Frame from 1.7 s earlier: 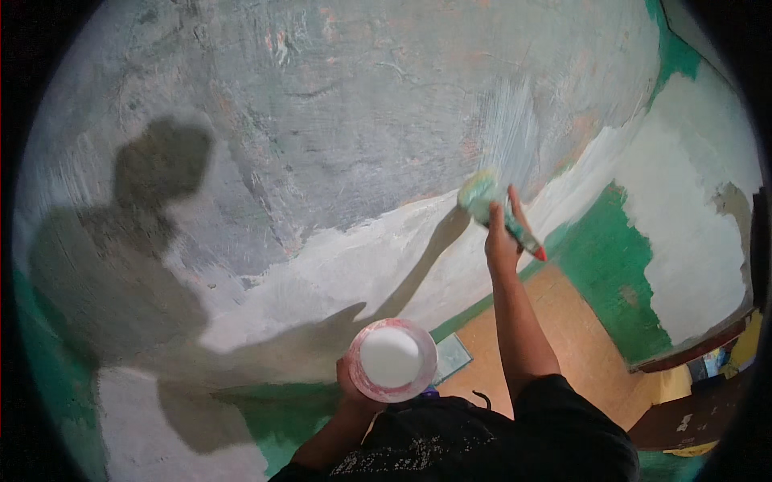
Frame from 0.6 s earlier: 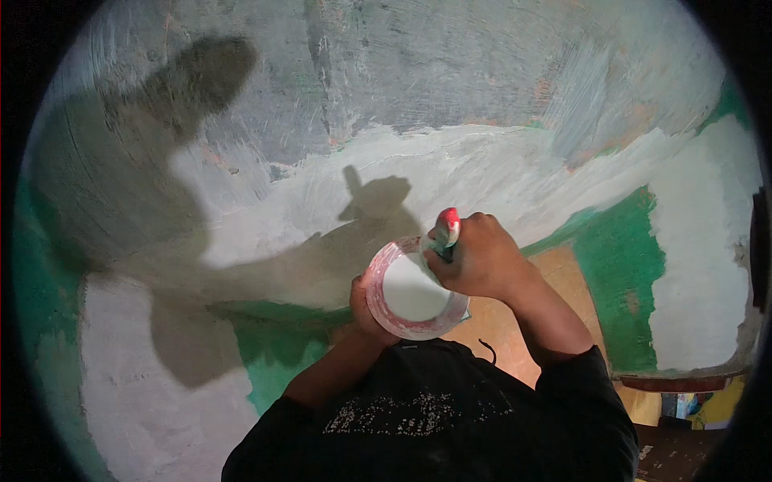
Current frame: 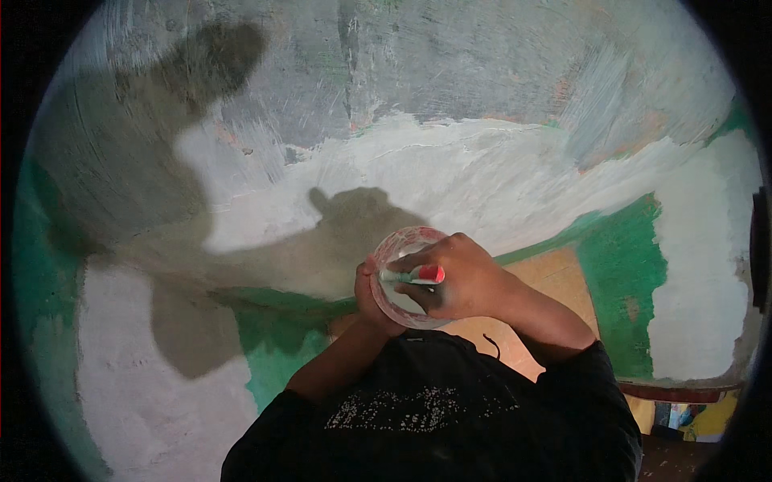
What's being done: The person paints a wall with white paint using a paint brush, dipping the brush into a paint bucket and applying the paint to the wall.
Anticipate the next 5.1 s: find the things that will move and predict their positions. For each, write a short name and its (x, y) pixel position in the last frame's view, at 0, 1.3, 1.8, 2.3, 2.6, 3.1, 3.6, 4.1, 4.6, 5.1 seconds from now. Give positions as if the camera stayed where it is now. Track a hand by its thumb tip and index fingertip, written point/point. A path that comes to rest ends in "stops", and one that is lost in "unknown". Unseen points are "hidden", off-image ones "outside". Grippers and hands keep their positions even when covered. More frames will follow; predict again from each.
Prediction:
green paint brush with red tip: (413, 276) (450, 230) (468, 231) (463, 262) (465, 273) (448, 257) (426, 281) (433, 294) (483, 243) (481, 240)
right hand: (412, 290)/(401, 272) (435, 236)/(436, 227) (452, 242)/(452, 226) (445, 269)/(444, 247) (444, 272)/(448, 256) (429, 259)/(431, 244) (425, 287)/(414, 261) (430, 305)/(413, 282) (477, 231)/(474, 227) (470, 240)/(474, 226)

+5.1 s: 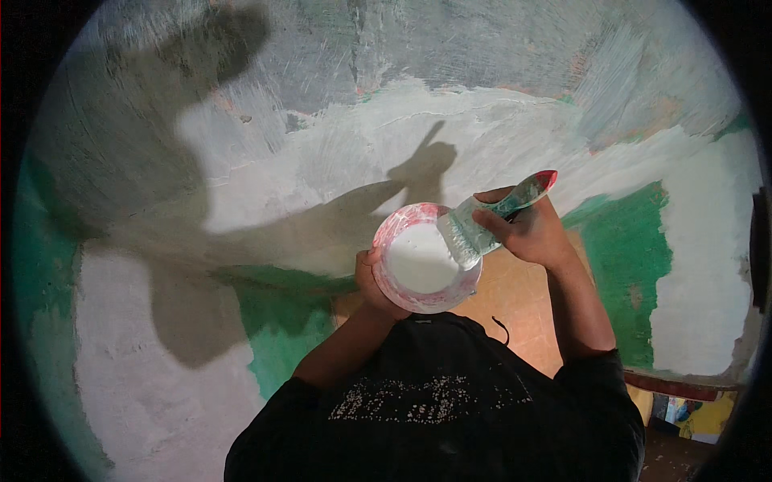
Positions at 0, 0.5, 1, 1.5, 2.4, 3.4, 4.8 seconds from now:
small pink paint bucket: (427, 258) (427, 257) (426, 246) (420, 244) (425, 260) (427, 248) (436, 223)
green paint brush with red tip: (492, 214) (477, 211) (498, 204) (499, 287) (505, 299) (519, 213) (586, 136)
left hand: (371, 246)/(424, 219) (364, 246)/(426, 212) (364, 235)/(422, 206) (360, 232)/(407, 206) (374, 245)/(425, 219) (365, 228)/(418, 208) (368, 205)/(420, 181)
right hand: (481, 215)/(486, 200) (468, 216)/(474, 202) (484, 208)/(485, 195) (502, 298)/(474, 288) (510, 309)/(481, 304) (523, 203)/(511, 183) (592, 126)/(594, 120)

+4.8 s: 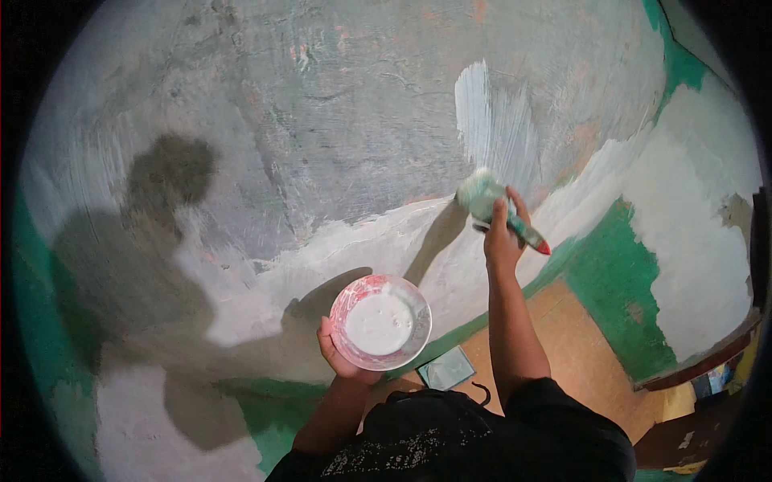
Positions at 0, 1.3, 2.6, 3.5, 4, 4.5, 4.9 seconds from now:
small pink paint bucket: (380, 322) (388, 332) (388, 328) (407, 323) (404, 326) (391, 327) (387, 328)
green paint brush with red tip: (499, 210) (504, 193) (540, 125) (538, 141) (504, 236) (499, 139) (486, 263)
left hand: (324, 317)/(362, 291) (333, 327)/(371, 303) (333, 322)/(375, 299) (355, 315)/(396, 295) (348, 319)/(389, 296) (335, 322)/(381, 293) (330, 323)/(376, 293)
right hand: (501, 199)/(505, 190) (504, 175)/(505, 182) (541, 113)/(544, 120) (540, 135)/(547, 137) (501, 222)/(499, 220) (496, 129)/(495, 129) (485, 248)/(481, 253)

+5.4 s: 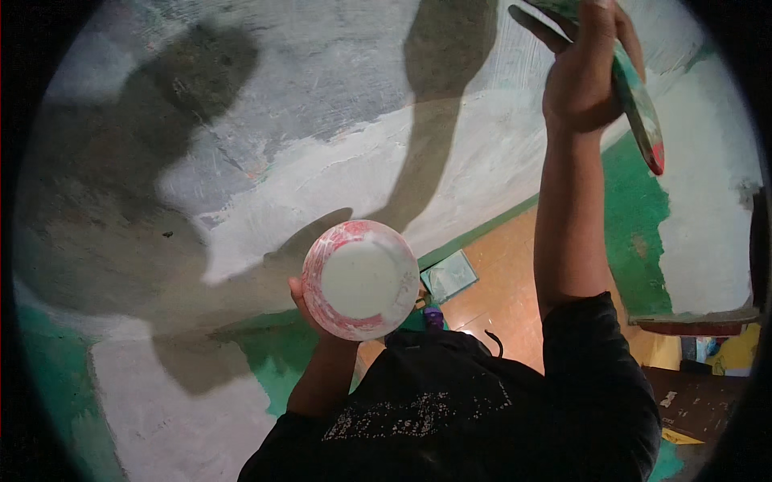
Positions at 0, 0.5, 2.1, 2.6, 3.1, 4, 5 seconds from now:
small pink paint bucket: (361, 280) (361, 279) (365, 283) (370, 281) (376, 277) (378, 281) (364, 296)
green paint brush with red tip: (609, 54) (518, 152) (553, 104) (522, 148) (627, 37) (480, 172) (472, 136)
left hand: (287, 281)/(349, 232) (288, 274)/(346, 233) (293, 270)/(367, 237) (296, 268)/(366, 232) (304, 264)/(372, 228) (306, 281)/(369, 237) (289, 304)/(347, 254)
right hand: (594, 14)/(565, 3) (517, 130)/(504, 137) (547, 87)/(531, 92) (528, 138)/(518, 132) (635, 23)/(612, 12) (477, 170)/(459, 134) (474, 145)/(442, 111)

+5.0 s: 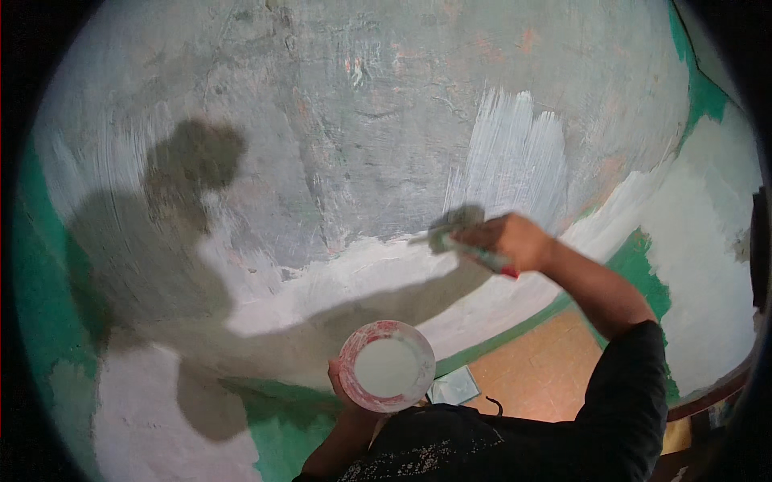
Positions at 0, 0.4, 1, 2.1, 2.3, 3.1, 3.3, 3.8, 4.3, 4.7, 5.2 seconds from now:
small pink paint bucket: (386, 365) (384, 367) (380, 371) (388, 374) (386, 374) (381, 377) (380, 377) (379, 376) (371, 379) (368, 381) (364, 379)
green paint brush with red tip: (474, 252) (496, 126) (494, 167) (556, 86) (480, 192) (440, 183) (434, 293) (509, 66) (434, 287) (490, 55) (422, 269)
left hand: (325, 360)/(377, 333) (323, 360)/(376, 335) (321, 361)/(375, 336) (326, 364)/(382, 340) (325, 366)/(383, 342) (321, 369)/(377, 343) (321, 368)/(379, 343) (319, 370)/(374, 343) (313, 370)/(370, 345) (305, 371)/(365, 345) (302, 371)/(357, 346)
right hand: (475, 258)/(456, 235) (493, 135)/(473, 100) (486, 181)/(462, 147) (532, 90)/(521, 55) (482, 197)/(461, 170) (444, 188)/(418, 166) (435, 290)/(412, 273) (476, 83)/(456, 49) (436, 293)/(418, 285) (458, 69)/(447, 40) (425, 289)/(397, 268)

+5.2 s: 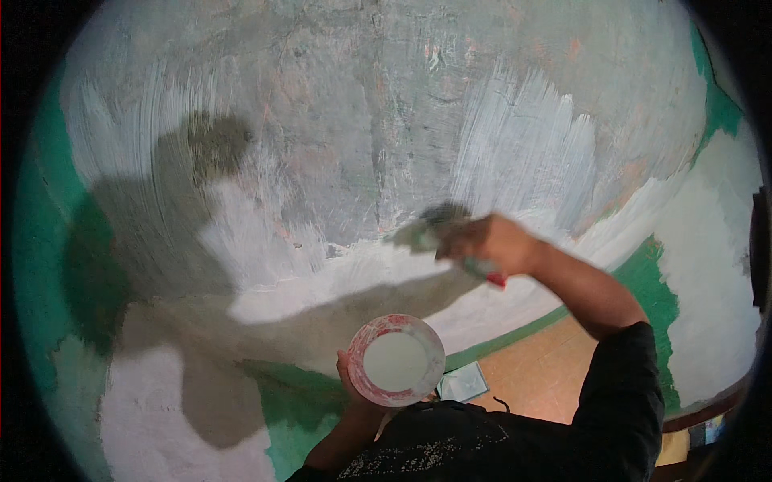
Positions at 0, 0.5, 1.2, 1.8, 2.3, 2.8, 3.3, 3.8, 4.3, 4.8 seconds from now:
small pink paint bucket: (396, 359) (387, 362) (391, 362) (387, 366) (383, 367) (389, 366) (385, 366) (377, 369) (378, 371) (386, 369)
green paint brush with red tip: (462, 252) (478, 192) (546, 81) (479, 244) (487, 184) (481, 226) (473, 204) (508, 102) (432, 263) (500, 39)
left hand: (333, 351)/(388, 326) (327, 356)/(383, 328) (331, 354)/(387, 331) (326, 358)/(378, 333) (326, 360)/(376, 333) (329, 359)/(377, 332) (327, 360)/(376, 333) (319, 366)/(366, 337) (320, 365)/(370, 338) (324, 367)/(374, 338)
right hand: (464, 271)/(438, 250) (482, 199)/(465, 186) (513, 103)/(505, 84) (467, 250)/(462, 236) (479, 172)/(482, 162) (464, 235)/(459, 220) (458, 200)/(456, 191) (498, 112)/(488, 92) (435, 270)/(413, 266) (466, 49)/(449, 24)

